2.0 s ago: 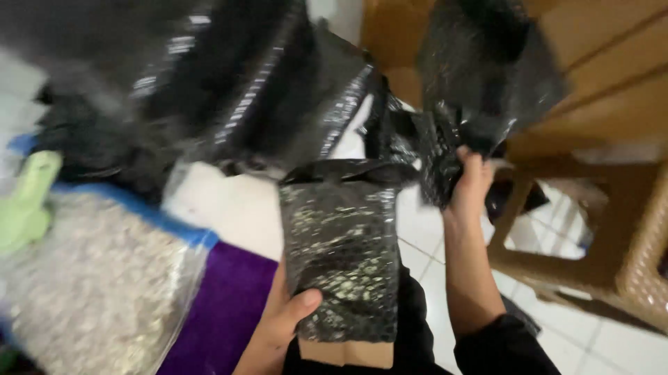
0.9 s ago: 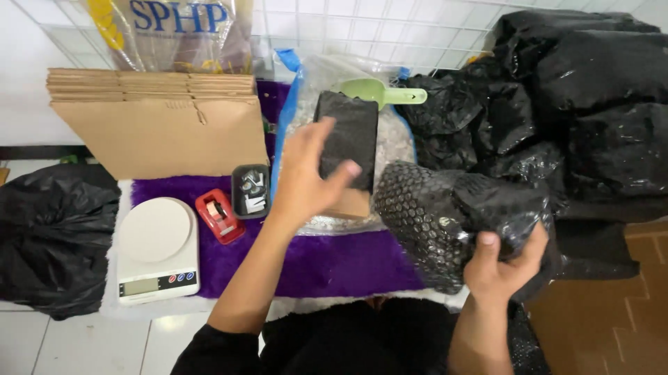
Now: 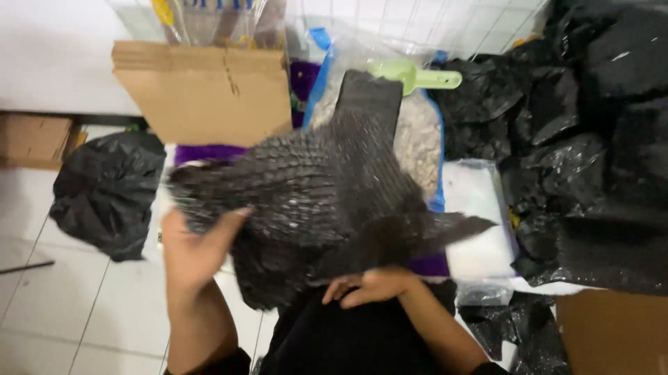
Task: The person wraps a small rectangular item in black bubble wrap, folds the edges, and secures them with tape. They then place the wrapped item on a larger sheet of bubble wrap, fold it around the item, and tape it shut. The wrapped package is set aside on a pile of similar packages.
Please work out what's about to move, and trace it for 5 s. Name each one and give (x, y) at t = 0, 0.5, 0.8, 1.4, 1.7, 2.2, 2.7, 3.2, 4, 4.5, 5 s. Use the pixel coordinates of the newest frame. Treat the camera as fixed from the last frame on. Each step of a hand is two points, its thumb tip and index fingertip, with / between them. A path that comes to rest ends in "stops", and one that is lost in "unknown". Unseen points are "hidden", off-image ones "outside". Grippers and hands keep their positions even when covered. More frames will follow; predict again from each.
cardboard box partly covered in black wrap: (368, 109) (368, 109) (368, 109) (293, 130) (326, 141) (503, 80) (397, 91) (398, 129) (466, 90) (434, 112) (433, 101)
black bubble wrap sheet: (313, 208) (296, 185) (285, 191) (334, 213) (376, 231) (410, 224) (354, 169) (340, 182) (366, 174) stops
left hand: (248, 203)/(240, 188) (194, 174)/(189, 173) (162, 183)/(156, 180) (297, 225)/(286, 193) (342, 227)/(330, 197) (347, 176)/(349, 179) (321, 115)/(286, 109) (281, 157)/(249, 134) (301, 215)/(278, 188) (331, 215)/(293, 177) (313, 207)/(295, 189)
right hand: (351, 295)/(327, 283) (459, 215)/(443, 188) (449, 221)/(443, 192) (328, 134)/(359, 117) (376, 145)/(380, 146) (561, 91)/(560, 75) (429, 75)/(459, 64) (435, 124)/(437, 113) (516, 102)/(497, 89) (479, 112)/(463, 113) (466, 111)/(491, 118)

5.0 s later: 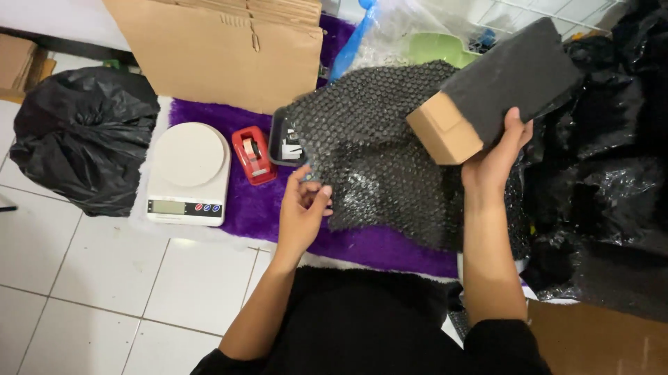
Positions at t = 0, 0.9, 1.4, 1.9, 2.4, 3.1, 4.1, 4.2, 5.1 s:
cardboard box partly covered in black wrap: (493, 94) (449, 126) (465, 138) (456, 102) (444, 73) (478, 126) (447, 117) (452, 118) (412, 134)
black bubble wrap sheet: (391, 161) (381, 182) (385, 182) (393, 172) (405, 182) (406, 175) (410, 187) (412, 187) (384, 202)
left hand: (328, 191)/(310, 168) (315, 186)/(310, 159) (319, 183)/(310, 152) (332, 169)/(316, 133) (394, 265)/(375, 271) (368, 276)/(362, 256) (302, 211)/(308, 209) (302, 210)/(308, 209) (277, 210)/(278, 201)
right hand: (518, 109)/(535, 118) (455, 148)/(473, 161) (483, 157)/(490, 173) (462, 123)/(483, 130) (475, 75)/(473, 49) (516, 126)/(492, 119) (472, 112)/(488, 101) (476, 117)/(492, 105) (433, 144)/(457, 111)

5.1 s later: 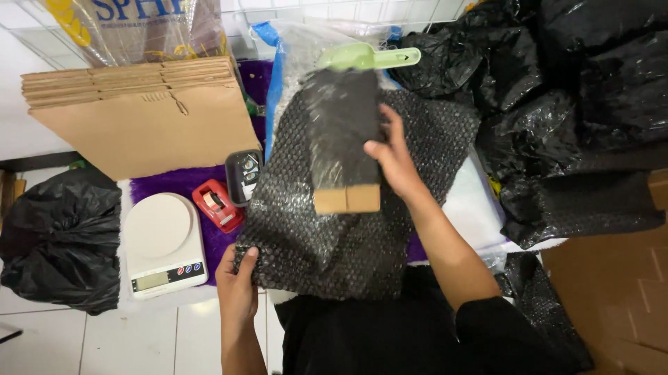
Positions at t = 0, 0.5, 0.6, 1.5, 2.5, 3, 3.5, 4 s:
cardboard box partly covered in black wrap: (344, 141) (338, 154) (349, 143) (358, 123) (354, 106) stops
black bubble wrap sheet: (350, 208) (329, 224) (336, 217) (361, 196) (359, 184) (360, 184) (374, 157) (360, 129)
left hand: (253, 249)/(253, 240) (201, 233)/(201, 229) (211, 226)/(209, 222) (298, 235)/(292, 233) (257, 247)/(265, 217) (273, 213)/(280, 197) (295, 173)/(288, 148) (290, 130)/(285, 132)
right hand: (369, 143)/(381, 107) (363, 151)/(365, 124) (372, 143)/(378, 114) (381, 113)/(388, 91) (389, 262)/(382, 228) (409, 241)/(410, 223) (436, 173)/(427, 163) (403, 114)/(404, 117)

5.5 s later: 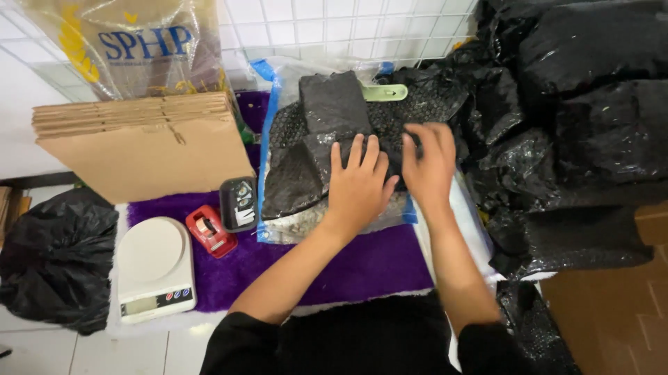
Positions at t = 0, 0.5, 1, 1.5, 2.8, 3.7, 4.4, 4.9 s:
cardboard box partly covered in black wrap: (336, 123) (338, 121) (336, 125) (335, 125) (322, 122) (315, 121) (300, 143) (299, 143)
black bubble wrap sheet: (350, 148) (364, 139) (364, 151) (359, 152) (321, 132) (318, 126) (318, 125) (308, 133)
left hand: (398, 176)/(383, 155) (387, 181)/(376, 160) (364, 179)/(363, 164) (359, 180)/(361, 159) (356, 171)/(342, 162) (330, 169)/(320, 174) (310, 173)/(305, 181) (279, 192)/(282, 192)
right hand: (406, 136)/(406, 126) (372, 216)/(383, 185) (422, 186)/(443, 180) (415, 186)/(448, 173) (330, 136)/(340, 87) (333, 141)/(329, 97) (315, 163)/(305, 145) (314, 176)/(309, 151)

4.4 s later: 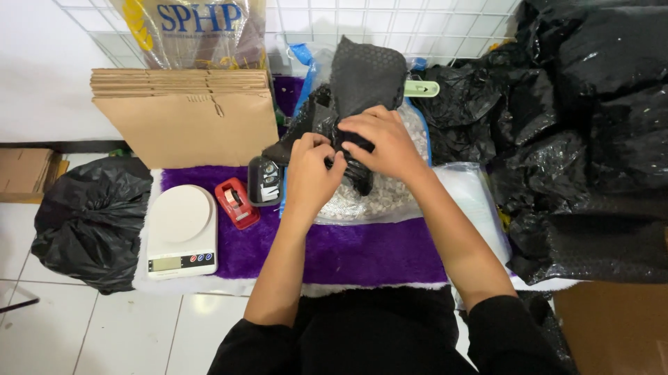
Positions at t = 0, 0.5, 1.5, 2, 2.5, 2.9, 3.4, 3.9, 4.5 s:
cardboard box partly covered in black wrap: (334, 125) (334, 124) (345, 137) hidden hidden hidden hidden hidden hidden
black bubble wrap sheet: (353, 109) (341, 118) (350, 125) (350, 117) (352, 116) (351, 120) (355, 123) (354, 138) (358, 143)
left hand: (340, 155)/(334, 163) (308, 171)/(309, 174) (322, 165)/(317, 172) (321, 156)/(316, 147) (325, 145)/(325, 148) (334, 151)/(328, 133) (363, 185)/(357, 167) (353, 187)/(357, 174) (341, 169)/(344, 164)
right hand: (345, 147)/(338, 129) (343, 159)/(341, 134) (370, 165)/(344, 145) (364, 167)/(334, 161) (342, 172)/(338, 165) (346, 171)/(337, 134) (371, 169)/(373, 159) (378, 179)/(388, 184) (385, 177)/(397, 182)

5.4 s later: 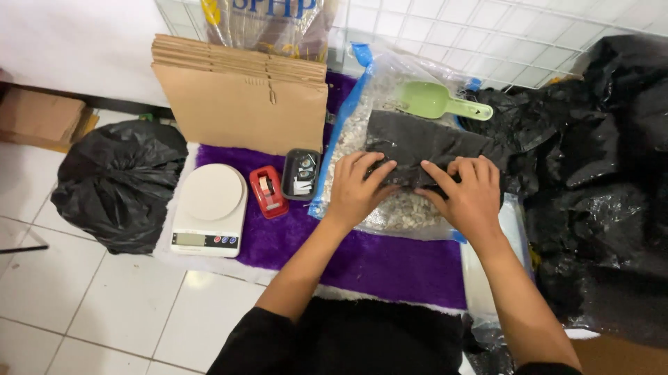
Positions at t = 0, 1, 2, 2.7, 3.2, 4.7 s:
left hand: (399, 182)/(394, 162) (374, 180)/(385, 171) (379, 175)/(386, 173) (386, 185)/(385, 187) (407, 184)/(406, 182) (333, 172)/(329, 165)
right hand: (425, 188)/(423, 165) (426, 185)/(432, 165) (432, 181)/(425, 176) (429, 182)/(419, 182) (432, 184)/(420, 183) (415, 174)/(425, 165)

